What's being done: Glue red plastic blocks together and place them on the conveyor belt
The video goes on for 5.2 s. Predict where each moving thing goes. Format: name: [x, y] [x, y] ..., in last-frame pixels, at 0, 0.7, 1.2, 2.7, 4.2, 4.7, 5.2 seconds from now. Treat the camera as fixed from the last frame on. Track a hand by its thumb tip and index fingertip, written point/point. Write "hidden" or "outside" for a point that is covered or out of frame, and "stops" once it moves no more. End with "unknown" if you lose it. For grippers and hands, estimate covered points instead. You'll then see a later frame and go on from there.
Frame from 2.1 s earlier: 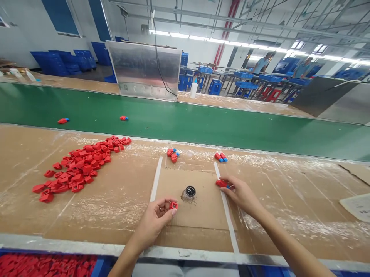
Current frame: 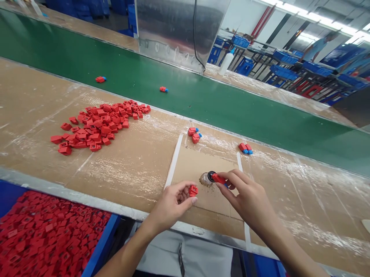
red block piece with blue tip: [220, 180] [221, 187] [208, 199] [204, 202] hidden hidden hidden
small red hollow block: [193, 190] [196, 199] [195, 199] [195, 200] hidden hidden hidden
red block piece with blue tip: [164, 89] [164, 89] [164, 89] [164, 89] [164, 89] [205, 96] [233, 109]
left hand: [197, 198]/[199, 189] [200, 206]/[204, 196] [200, 208]/[203, 202] [200, 207]/[202, 207] [166, 107]/[163, 102] unknown
right hand: [220, 181]/[217, 179] [224, 192]/[219, 184] [210, 203]/[205, 196] [207, 203]/[202, 199] unknown

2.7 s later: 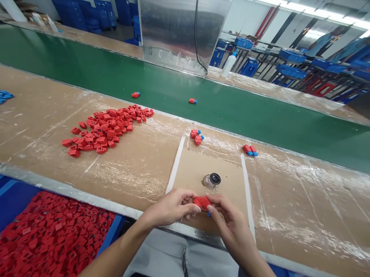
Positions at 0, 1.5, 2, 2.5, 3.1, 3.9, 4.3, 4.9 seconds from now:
red block piece with blue tip: [193, 101] [193, 101] [207, 100] [230, 118] [239, 184] [222, 182] [221, 181] [219, 196]
small red hollow block: hidden hidden hidden [172, 169] [194, 193] [196, 196] [196, 197] [200, 203]
left hand: [202, 210]/[204, 209] [168, 111]/[165, 105] unknown

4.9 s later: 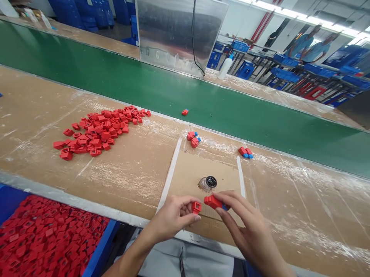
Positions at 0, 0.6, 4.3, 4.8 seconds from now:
red block piece with blue tip: [215, 202] [205, 210] hidden hidden
red block piece with blue tip: [185, 112] [185, 112] hidden [229, 121]
left hand: [203, 218]/[204, 208] [204, 219]/[204, 216] unknown
right hand: [221, 207]/[213, 195] [211, 214]/[202, 206] [224, 118]/[227, 114] [226, 122]/[229, 121]

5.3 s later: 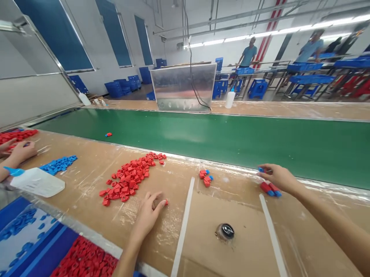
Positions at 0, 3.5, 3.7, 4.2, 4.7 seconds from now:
red block piece with blue tip: [261, 170] outside outside outside [279, 265]
small red hollow block: [166, 203] [198, 234] [199, 235] [213, 255] [213, 263]
left hand: [163, 198]/[163, 193] [201, 240]/[192, 224] [201, 243]/[193, 228] [219, 262]/[212, 251] [220, 275]/[215, 265]

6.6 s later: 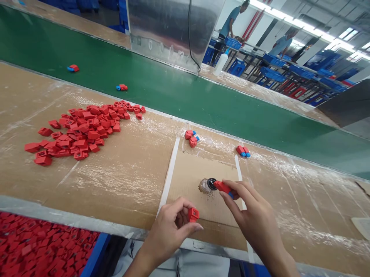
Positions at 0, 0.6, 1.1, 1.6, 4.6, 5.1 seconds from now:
red block piece with blue tip: [224, 188] [212, 217] [205, 219] [199, 221] hidden hidden
red block piece with blue tip: [122, 88] [122, 88] [122, 88] [122, 88] [186, 97] [339, 223]
left hand: [201, 225]/[195, 218] [204, 225]/[198, 215] [205, 229]/[200, 218] [198, 225]/[199, 225] [140, 183]/[150, 183] [157, 187]/[161, 185]
right hand: [224, 192]/[222, 184] [215, 223]/[211, 212] [212, 225]/[204, 217] [207, 226]/[197, 223] [178, 113]/[179, 111] [259, 193]/[251, 183]

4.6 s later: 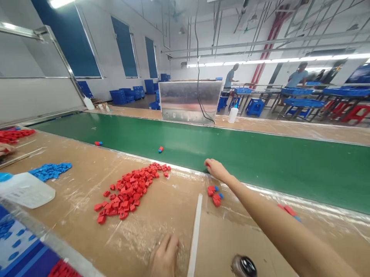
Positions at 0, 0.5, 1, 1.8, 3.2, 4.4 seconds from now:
red block piece with blue tip: [206, 164] outside outside outside outside outside
small red hollow block: hidden [186, 252] outside outside outside outside
left hand: [172, 247]/[181, 247] [188, 258]/[192, 255] outside outside outside outside
right hand: [203, 166]/[205, 164] outside/[322, 276] outside outside outside/[266, 272] outside

